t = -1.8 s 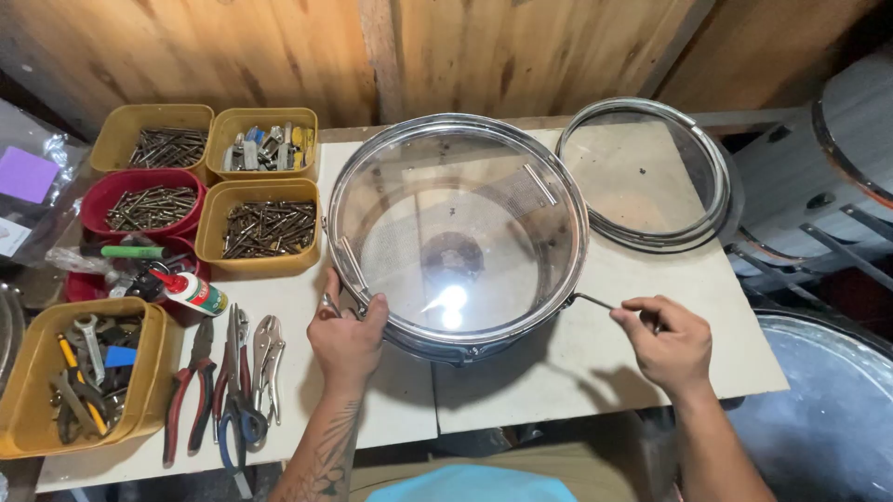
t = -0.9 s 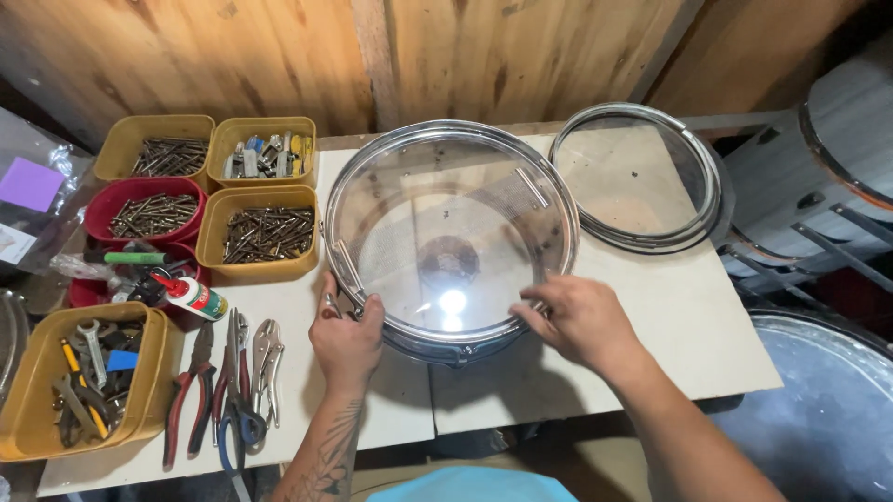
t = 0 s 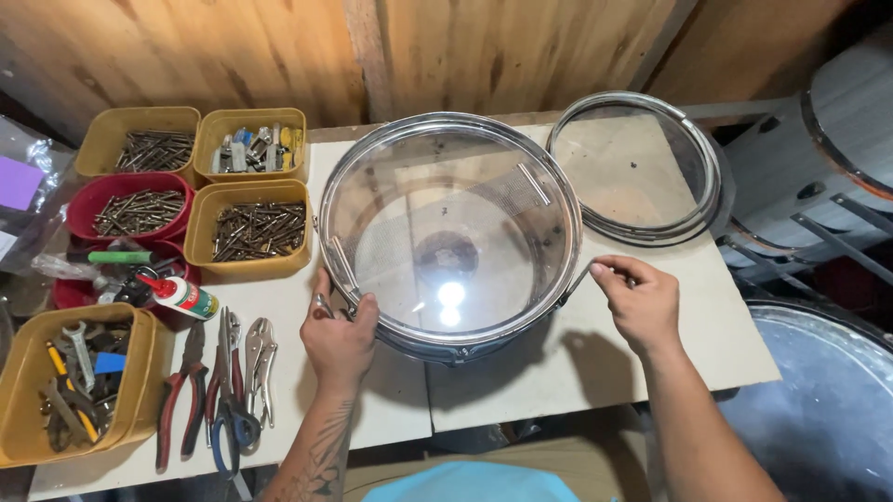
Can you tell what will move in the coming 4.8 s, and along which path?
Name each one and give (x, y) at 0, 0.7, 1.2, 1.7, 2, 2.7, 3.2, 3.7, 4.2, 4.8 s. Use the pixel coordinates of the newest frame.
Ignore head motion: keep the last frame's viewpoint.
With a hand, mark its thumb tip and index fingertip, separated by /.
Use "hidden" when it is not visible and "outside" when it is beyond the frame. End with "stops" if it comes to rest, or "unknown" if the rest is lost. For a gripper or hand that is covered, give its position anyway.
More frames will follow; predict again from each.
clear-headed chrome snare drum: (449, 236) (454, 239) (452, 236) (452, 239) (452, 239) (452, 239) (452, 239) (453, 236) (448, 211) (449, 209)
black hex key: (576, 283) (549, 317) (535, 311) stops
small silver wrench: (322, 305) (326, 305) (329, 312) (363, 399) (435, 420) (454, 402) (452, 401) (411, 371) (405, 317) (422, 319)
left hand: (371, 306)/(323, 278) (372, 301)/(325, 273) (371, 295)/(321, 275) (404, 371)/(394, 344) (474, 398)/(466, 371) (469, 400)/(466, 384) (466, 398)/(466, 385) (434, 370)/(437, 355) (423, 320)/(422, 305) (437, 318)/(439, 307)
right hand: (596, 270)/(598, 262) (540, 325)/(528, 315) (524, 357)/(503, 353) (488, 345)/(463, 328) (481, 364)/(449, 341) (481, 394)/(473, 370) (478, 392)/(474, 374) (500, 352)/(484, 334) (471, 310)/(459, 309) (464, 316)/(458, 310)

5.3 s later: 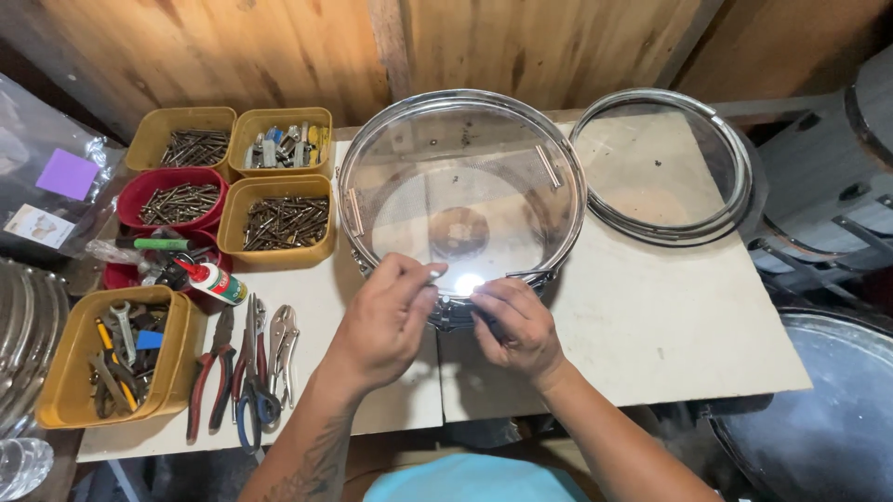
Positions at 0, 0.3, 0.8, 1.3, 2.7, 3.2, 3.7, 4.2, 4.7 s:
small silver wrench: (435, 279) (435, 262) (434, 239) (446, 238) (428, 326) (433, 294) (436, 269) (425, 325) hidden
left hand: (429, 291)/(445, 270) (455, 288)/(455, 289) (455, 293)/(448, 290) (453, 292)/(443, 286) (413, 393)/(435, 362) (554, 314)/(533, 310) (429, 204)/(428, 198) (414, 403)/(420, 361) (503, 213)/(515, 211)
right hand: (472, 312)/(469, 301) (474, 311)/(477, 292) (457, 313)/(466, 302) (450, 309)/(462, 302) (464, 301)/(469, 285) (467, 312)/(472, 288) (462, 309)/(468, 291) (464, 303)/(469, 286) (465, 311)/(469, 292)

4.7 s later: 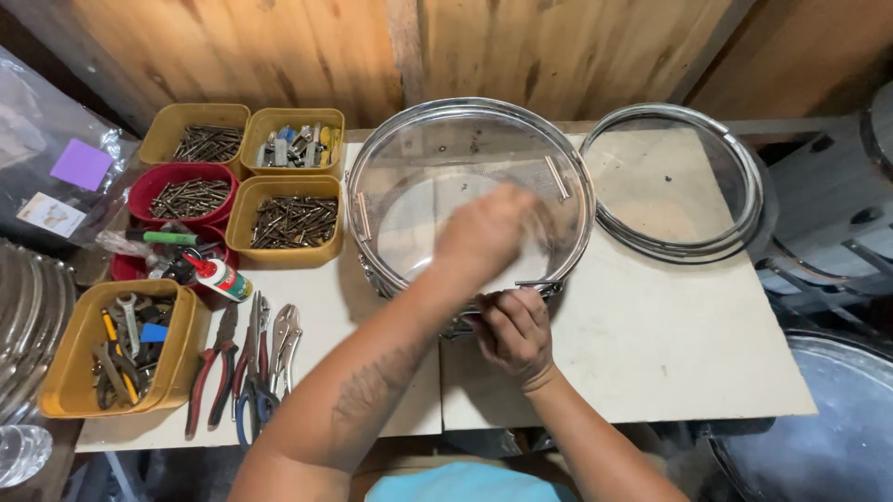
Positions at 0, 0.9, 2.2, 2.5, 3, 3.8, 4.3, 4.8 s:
small silver wrench: hidden hidden (454, 270) (402, 297) (352, 312) (423, 295) (376, 257) (356, 258)
left hand: (513, 225)/(526, 223) (538, 358)/(537, 339) (472, 222)/(472, 184) (379, 293)/(373, 279) (352, 329)/(343, 325) (434, 323)/(452, 295) (359, 276)/(389, 255) (339, 261)/(363, 254)

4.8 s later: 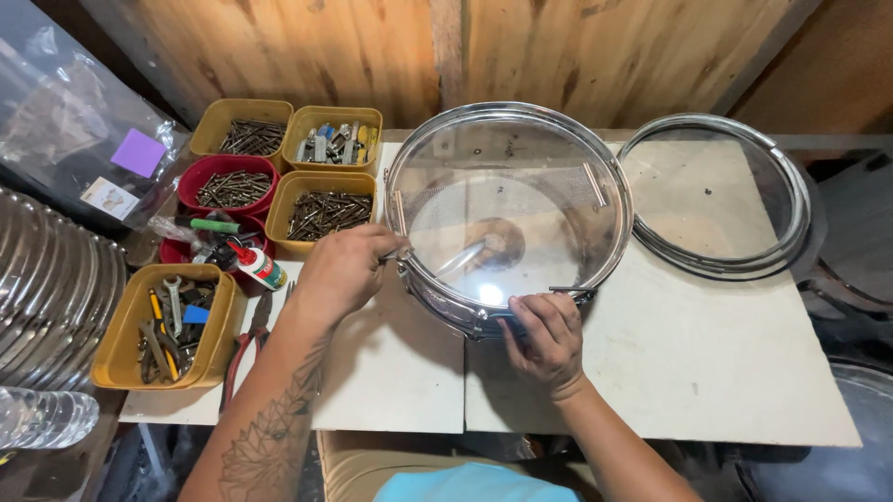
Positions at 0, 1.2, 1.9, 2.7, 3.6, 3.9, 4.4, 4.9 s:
small silver wrench: (395, 255) (396, 202) (394, 204) (367, 230) hidden hidden (353, 269) (354, 264)
left hand: (379, 257)/(402, 251) (395, 143)/(418, 166) (397, 145)/(416, 170) (333, 202)/(342, 210) (499, 250)/(483, 243) (411, 154)/(415, 152) (333, 298)/(319, 281) (500, 248)/(485, 247)

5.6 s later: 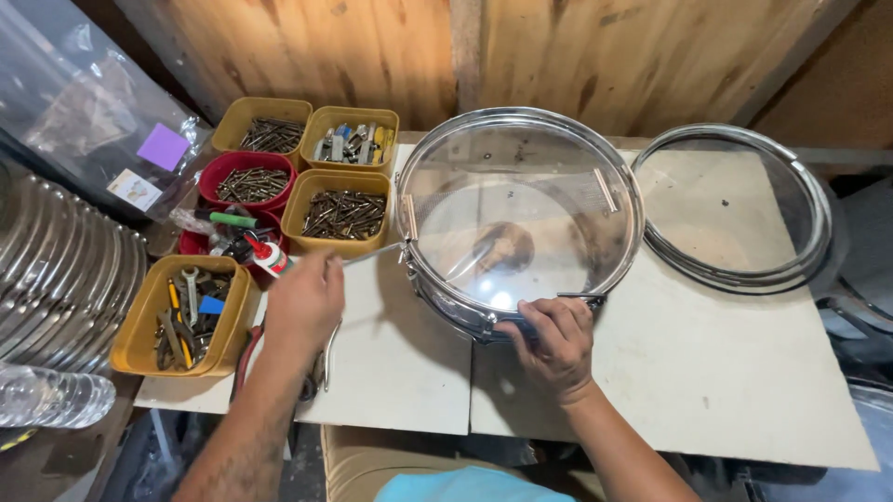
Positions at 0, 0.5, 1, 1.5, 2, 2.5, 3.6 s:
clear-headed chrome snare drum: (518, 219) (516, 221) (518, 219) (518, 220) (518, 222) (525, 225) (535, 229)
small silver wrench: (367, 255) (370, 245) (372, 236) (403, 285) (374, 258) (435, 259) (431, 262)
left hand: (340, 264)/(336, 255) (499, 249)/(492, 249) (342, 207)/(335, 200) (412, 316)/(415, 282) (369, 297)/(369, 266) (417, 286)/(427, 267) (419, 278)/(433, 270)
right hand: (501, 323)/(520, 306) (500, 322)/(518, 305) (502, 323)/(519, 305) (500, 325)/(517, 307) (447, 338)/(461, 301) (457, 340)/(472, 313) (602, 280)/(601, 309)

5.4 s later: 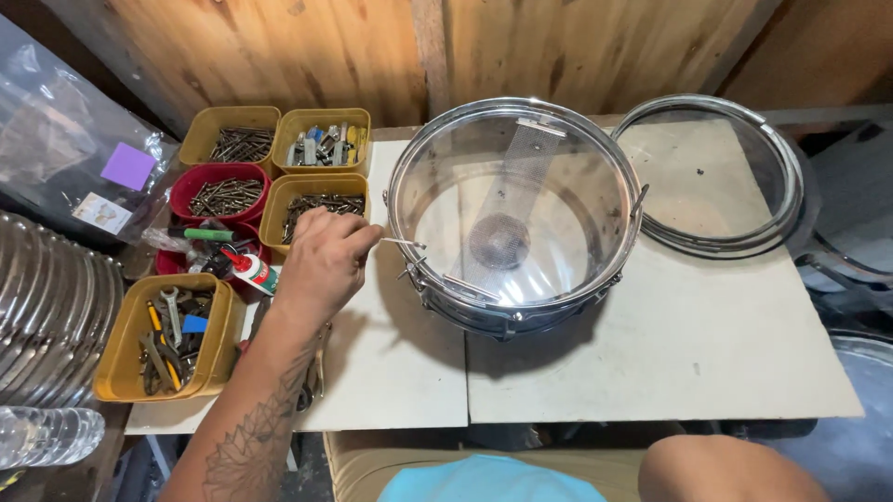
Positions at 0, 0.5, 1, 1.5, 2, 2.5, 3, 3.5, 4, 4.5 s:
small silver wrench: (395, 241) (399, 250) (386, 257) (377, 270) (410, 301) (392, 284) (378, 270) (446, 289) (384, 253) (439, 290)
left hand: (367, 239)/(379, 240) (367, 242)/(383, 241) (364, 259)/(366, 252) (354, 286)/(347, 271) (431, 359)/(423, 337) (495, 231)/(489, 235) (342, 281)/(334, 265) (491, 322)/(485, 317) (350, 212)/(352, 198) (491, 329)/(487, 324)

